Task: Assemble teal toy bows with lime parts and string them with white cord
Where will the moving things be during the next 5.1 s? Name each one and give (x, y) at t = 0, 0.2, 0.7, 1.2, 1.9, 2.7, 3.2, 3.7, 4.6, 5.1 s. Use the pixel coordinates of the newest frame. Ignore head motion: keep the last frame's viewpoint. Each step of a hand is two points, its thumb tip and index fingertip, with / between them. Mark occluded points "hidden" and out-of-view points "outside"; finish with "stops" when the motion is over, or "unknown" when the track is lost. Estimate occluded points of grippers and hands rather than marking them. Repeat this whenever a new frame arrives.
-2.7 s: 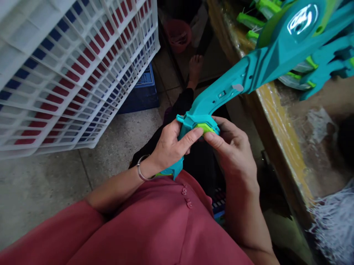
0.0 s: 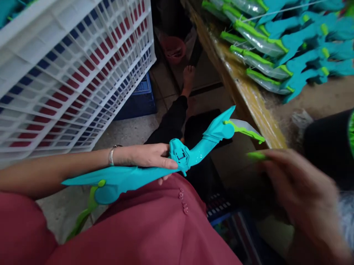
teal toy bow with lime tips: (178, 158) (172, 173) (164, 186) (165, 185) (170, 187) hidden hidden (179, 155) (175, 153) (181, 169)
lime plastic cap: hidden hidden hidden hidden hidden hidden hidden (178, 156) (172, 153) (179, 170)
lime plastic cap: hidden (180, 182) (169, 190) (169, 189) (173, 193) hidden hidden hidden hidden hidden
left hand: (181, 167)/(179, 173) (175, 189)/(166, 189) (166, 201)/(158, 201) (168, 202)/(161, 199) (175, 201)/(162, 194) unknown

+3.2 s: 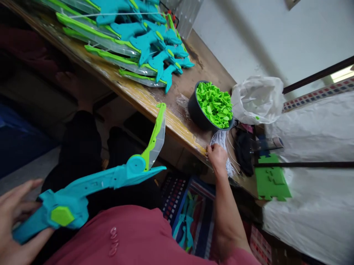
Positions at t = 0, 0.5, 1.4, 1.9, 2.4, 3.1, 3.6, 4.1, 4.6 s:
teal toy bow with lime tips: hidden (90, 194) (78, 198) (94, 212) (112, 227) (81, 231) (62, 234) (67, 232) (65, 234)
lime plastic cap: hidden (89, 197) (72, 202) (91, 217) (112, 233) (82, 237) (64, 239) (69, 237) (66, 239)
white cord: hidden hidden (111, 213) (111, 213) (114, 178) (109, 171) (136, 155) (103, 182) (100, 185)
right hand: (210, 147)/(210, 149) (213, 137)/(216, 140) (189, 148)/(187, 148) (217, 147)/(222, 141) (117, 186)/(112, 184) (131, 130)/(133, 127) (154, 124)/(154, 124) (148, 137)/(146, 140) (147, 137)/(145, 140)

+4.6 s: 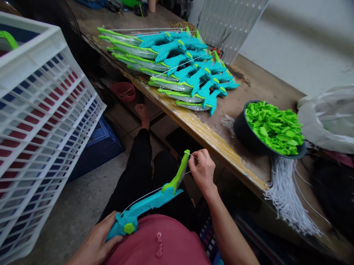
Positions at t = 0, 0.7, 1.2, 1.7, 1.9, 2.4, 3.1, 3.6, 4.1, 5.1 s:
teal toy bow with lime tips: (128, 223) (141, 208) (154, 197) (153, 206) (133, 224) (37, 253) (46, 247) (50, 243) (39, 260) (115, 253)
lime plastic cap: (129, 228) (142, 214) (154, 203) (154, 212) hidden hidden hidden hidden hidden hidden
white cord: (155, 191) (180, 183) (181, 174) (182, 161) (111, 182) (72, 240) (80, 233) (78, 236) (61, 255) (157, 192)
left hand: (121, 232)/(124, 219) (126, 210)/(132, 189) (56, 188)/(62, 186) (38, 180)/(75, 177) (14, 217)/(83, 199) outside/(66, 247) outside/(77, 235) outside/(76, 237) outside/(79, 226) (84, 193)/(105, 176)
right hand: (194, 155)/(192, 158) (213, 162)/(211, 161) unknown

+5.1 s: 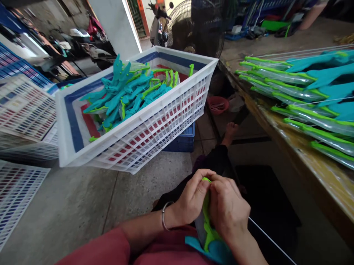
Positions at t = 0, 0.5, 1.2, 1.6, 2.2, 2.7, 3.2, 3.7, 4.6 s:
teal toy bow with lime tips: (215, 247) (228, 250) (222, 247) (222, 247) (221, 250) (214, 250) (215, 252) (221, 258) (218, 256)
white cord: (265, 235) (228, 201) outside outside outside outside outside outside outside
left hand: (207, 178)/(216, 175) (211, 182)/(212, 188) (211, 188)/(211, 194) (209, 185)/(206, 196) (212, 190)/(208, 196) (211, 190)/(208, 198) (212, 189)/(207, 197) (214, 194)/(210, 201) (213, 191)/(208, 199)
right hand: (212, 185)/(206, 184) (250, 181)/(247, 185) (212, 190)/(214, 197) (211, 193)/(212, 199) (217, 193)/(217, 195) (216, 196)/(211, 194) (225, 199)/(222, 197) (211, 199)/(211, 195) (219, 203)/(221, 194)

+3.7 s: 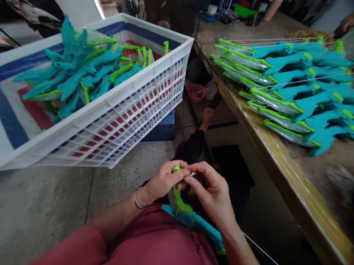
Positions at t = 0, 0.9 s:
right hand: (187, 176)/(187, 172) (194, 178)/(195, 169)

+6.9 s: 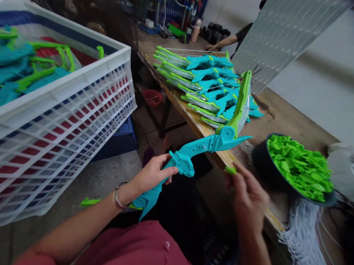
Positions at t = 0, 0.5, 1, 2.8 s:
teal toy bow with lime tips: (181, 162) (189, 169) (189, 170) (178, 167)
lime plastic cap: (231, 170) (192, 179) (191, 177) hidden
left hand: (181, 169)/(177, 168) (186, 178)/(180, 179) (188, 179)/(186, 175) (173, 160)/(174, 186)
right hand: (234, 172)/(232, 164) (199, 185)/(194, 183) (196, 181)/(195, 180) (290, 157)/(291, 161)

